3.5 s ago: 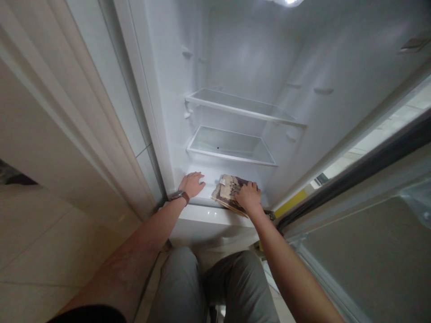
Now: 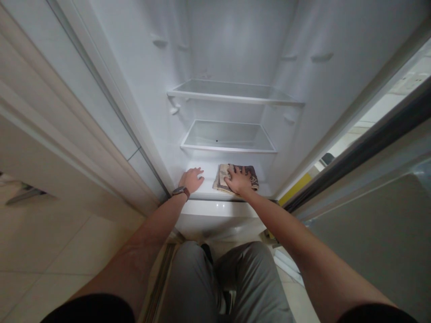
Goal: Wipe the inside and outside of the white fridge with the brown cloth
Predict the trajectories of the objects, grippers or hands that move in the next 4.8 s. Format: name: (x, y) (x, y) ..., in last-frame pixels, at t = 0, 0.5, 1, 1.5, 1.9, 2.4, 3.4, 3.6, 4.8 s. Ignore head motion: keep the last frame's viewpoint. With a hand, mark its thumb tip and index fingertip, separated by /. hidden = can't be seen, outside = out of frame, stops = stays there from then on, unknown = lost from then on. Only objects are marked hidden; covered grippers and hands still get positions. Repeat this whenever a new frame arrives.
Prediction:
brown patterned cloth: (236, 179) (235, 176) (235, 174) (234, 172) (232, 168) (231, 160) (226, 158) (225, 164) (221, 176)
right hand: (225, 178)/(228, 170) (225, 176)/(228, 169) (225, 174)/(227, 167) (224, 171)/(227, 165) (223, 166)/(225, 160) (221, 157)/(226, 154) (218, 157)/(222, 152) (216, 162)/(220, 156) (210, 174)/(213, 168)

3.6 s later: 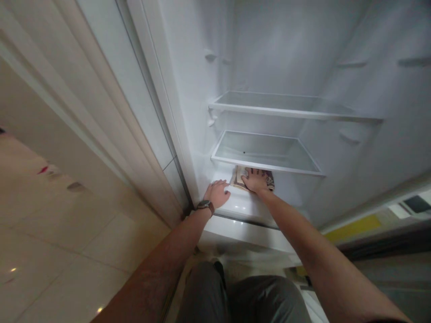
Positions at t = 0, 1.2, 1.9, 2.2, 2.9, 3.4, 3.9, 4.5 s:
brown patterned cloth: (253, 179) (249, 193) (249, 193) (248, 192) stops
left hand: (227, 192)/(230, 186) (231, 190)/(233, 181) (234, 194)/(239, 187) (235, 194)/(239, 186) (235, 195)/(240, 189) (234, 194)/(237, 185) stops
right hand: (243, 176)/(247, 169) (237, 190)/(240, 182) (237, 189)/(239, 180) (238, 188)/(240, 181) (241, 188)/(240, 178) (237, 189)/(237, 176) stops

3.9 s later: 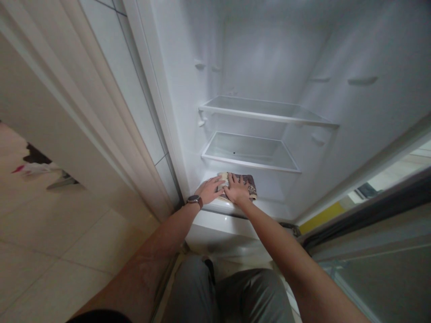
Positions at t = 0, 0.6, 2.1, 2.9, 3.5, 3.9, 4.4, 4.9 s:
brown patterned cloth: (236, 188) (236, 186) (236, 190) (235, 189) (233, 186) (230, 178) (226, 165) (224, 166)
left hand: (223, 190)/(226, 182) (223, 190)/(225, 182) (220, 191)/(215, 196) (211, 218)/(215, 203) (205, 218)/(214, 203) (206, 218)/(214, 204) (206, 215)/(214, 204) (204, 215)/(214, 204)
right hand: (225, 186)/(229, 173) (225, 186)/(229, 173) (223, 190)/(227, 178) (224, 188)/(227, 178) (223, 186)/(227, 175) (220, 176)/(225, 168) (216, 163)/(221, 157) (213, 164)/(217, 162)

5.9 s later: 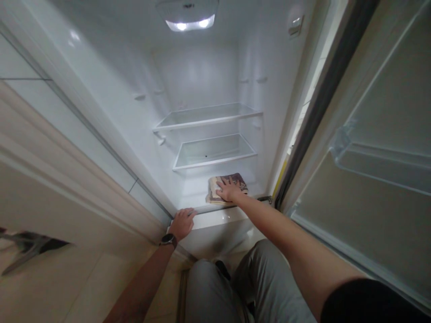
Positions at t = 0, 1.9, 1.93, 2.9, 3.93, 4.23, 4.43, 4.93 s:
brown patterned cloth: (227, 188) (233, 172) (233, 172) hidden (223, 170) (221, 163) (220, 162) (218, 177)
left hand: (190, 220)/(197, 213) (188, 222)/(197, 205) stops

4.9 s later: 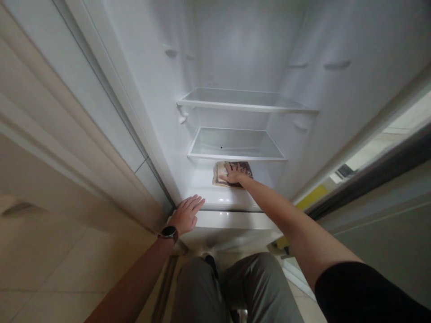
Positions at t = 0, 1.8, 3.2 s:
brown patterned cloth: (232, 174) (217, 160) (241, 191)
left hand: (193, 216)/(206, 200) (194, 221)/(206, 202) (194, 214)/(200, 207)
right hand: (220, 176)/(226, 165) (207, 160)/(211, 152) (227, 194)/(231, 182)

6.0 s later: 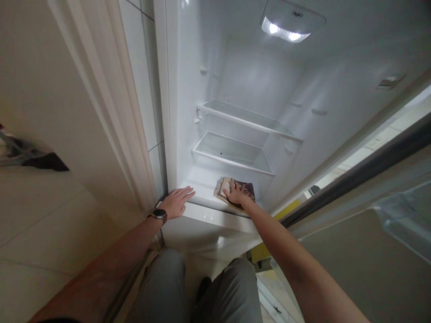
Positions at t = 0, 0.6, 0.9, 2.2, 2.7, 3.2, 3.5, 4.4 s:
brown patterned cloth: (234, 191) (232, 191) (231, 189) (232, 190) (231, 188) (230, 185) (228, 180) (227, 163)

